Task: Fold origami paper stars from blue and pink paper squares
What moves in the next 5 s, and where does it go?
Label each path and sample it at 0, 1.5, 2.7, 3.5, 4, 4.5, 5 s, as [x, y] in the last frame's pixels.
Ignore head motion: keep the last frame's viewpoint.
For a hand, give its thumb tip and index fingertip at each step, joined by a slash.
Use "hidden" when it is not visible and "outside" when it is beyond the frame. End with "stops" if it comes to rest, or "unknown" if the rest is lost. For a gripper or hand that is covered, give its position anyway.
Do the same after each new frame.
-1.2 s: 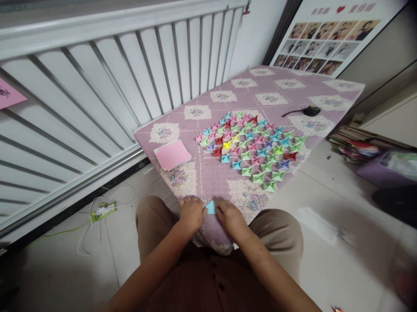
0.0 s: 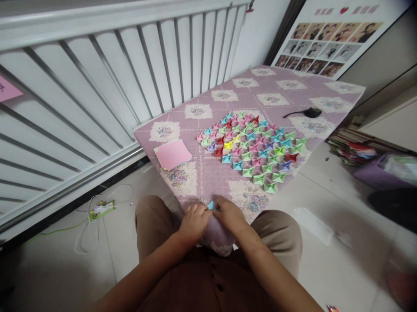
left hand: [207, 216]/[208, 213] [207, 225]/[215, 215] [199, 225]/[203, 216] [205, 214]/[204, 213] [205, 211]/[204, 211] [205, 207]/[206, 208] [205, 202]/[207, 191]
right hand: [214, 210]/[216, 209] [228, 212]/[232, 215] [212, 216]/[210, 214] [215, 216]/[211, 211] [215, 212]/[211, 212] [216, 210]/[213, 213] [221, 204]/[219, 206]

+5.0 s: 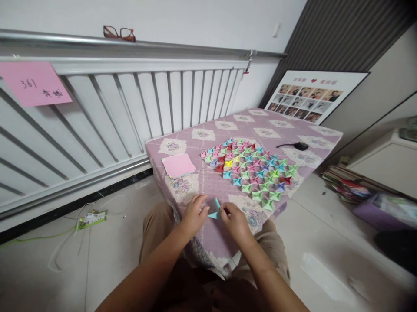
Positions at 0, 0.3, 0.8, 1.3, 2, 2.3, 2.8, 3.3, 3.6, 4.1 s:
light blue folded origami paper: [216, 211] [218, 215] [218, 218] [218, 223] [217, 224] [216, 225] [215, 223] [216, 230] [220, 232] [228, 240]
left hand: [207, 207]/[209, 196] [210, 211]/[210, 201] [213, 219]/[212, 217] [217, 224]/[211, 224] [213, 220]/[210, 222] [213, 222]/[212, 223] [210, 218]/[210, 216] [210, 220]/[212, 222] [217, 232]/[224, 221] [228, 240]/[223, 239]
right hand: [221, 209]/[219, 212] [222, 212]/[220, 217] [222, 218]/[218, 220] [222, 225]/[223, 227] [223, 227]/[219, 225] [223, 228]/[219, 230] [223, 229]/[212, 221] [221, 231]/[215, 232] [222, 235]/[218, 238] [229, 244]/[228, 249]

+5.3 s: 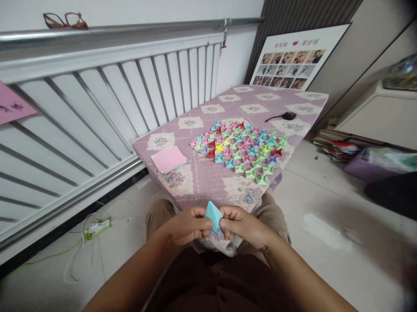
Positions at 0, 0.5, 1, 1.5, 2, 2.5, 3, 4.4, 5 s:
light blue folded origami paper: [214, 217] [214, 221] [211, 219] [206, 210] [201, 213] [205, 220] [207, 220] [209, 213] [211, 210]
left hand: [215, 224]/[216, 225] [216, 235]/[220, 235] [217, 233]/[220, 234] [213, 220]/[214, 218] [207, 225]/[205, 219] [213, 232]/[210, 232] [208, 232]/[210, 228] [208, 221]/[208, 217] [210, 218]/[208, 202]
right hand: [218, 222]/[222, 227] [218, 224]/[221, 227] [215, 223]/[219, 226] [211, 211]/[213, 208] [210, 225]/[215, 224] [213, 225]/[208, 213] [211, 227]/[216, 228] [210, 221]/[210, 223] [215, 219]/[217, 218]

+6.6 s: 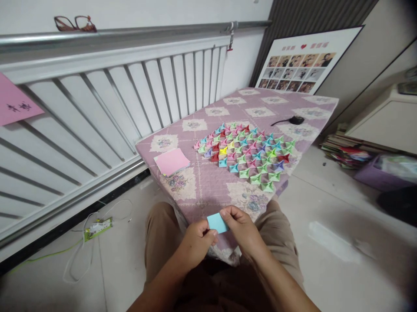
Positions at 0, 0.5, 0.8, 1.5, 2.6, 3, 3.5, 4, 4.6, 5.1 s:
left hand: [215, 232]/[216, 236] [214, 228]/[215, 235] [206, 225]/[207, 224] [207, 219]/[210, 218] [205, 220]/[206, 222] [205, 220]/[206, 223] [204, 226]/[204, 229] [204, 233]/[210, 226] [201, 239]/[210, 227] [202, 239]/[207, 224]
right hand: [221, 210]/[224, 220] [218, 209]/[220, 218] [217, 211]/[219, 219] [219, 221]/[217, 216] [217, 220]/[218, 221] [216, 221]/[220, 226] [218, 226]/[216, 227] [219, 228]/[214, 226] [215, 240]/[208, 228] [209, 248]/[209, 230]

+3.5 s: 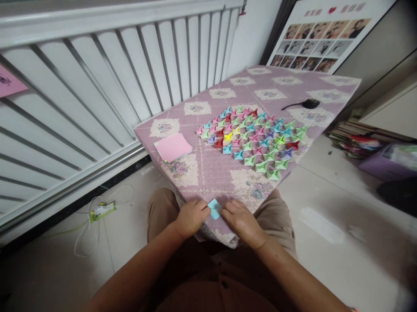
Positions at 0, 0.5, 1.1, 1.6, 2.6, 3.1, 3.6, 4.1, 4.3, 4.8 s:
light blue folded origami paper: [214, 209] [214, 208] [214, 206] [214, 206] [215, 208] [215, 213] [221, 200] stops
left hand: [207, 213]/[207, 215] [206, 218]/[213, 212] [204, 224]/[212, 213] [205, 224]/[210, 210] [209, 209]/[209, 204] [210, 210]/[211, 210] [216, 200]/[215, 203] [214, 208]/[214, 210] [214, 207]/[212, 210] [213, 204]/[211, 206]
right hand: [221, 213]/[219, 213] [222, 214]/[217, 212] [217, 225]/[211, 214] [211, 233]/[212, 216] [221, 210]/[221, 205] [220, 210]/[220, 211] [227, 199]/[223, 200] [226, 207]/[224, 206] [228, 206]/[228, 207] [227, 202]/[228, 205]

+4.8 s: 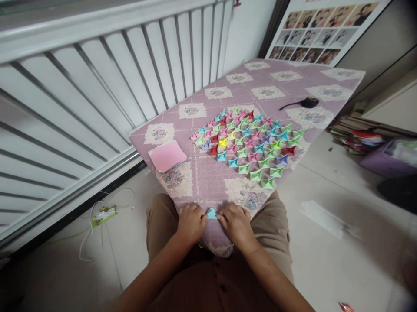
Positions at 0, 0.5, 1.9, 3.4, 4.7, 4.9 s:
left hand: [206, 216]/[204, 219] [206, 214]/[203, 215] [209, 217]/[214, 213] [204, 232]/[210, 220] [204, 218]/[205, 218] [206, 218]/[207, 215]
right hand: [219, 214]/[221, 217] [218, 213]/[222, 218] [219, 215]/[223, 217] [216, 229]/[213, 217] [215, 217]/[210, 213] [216, 215]/[211, 214]

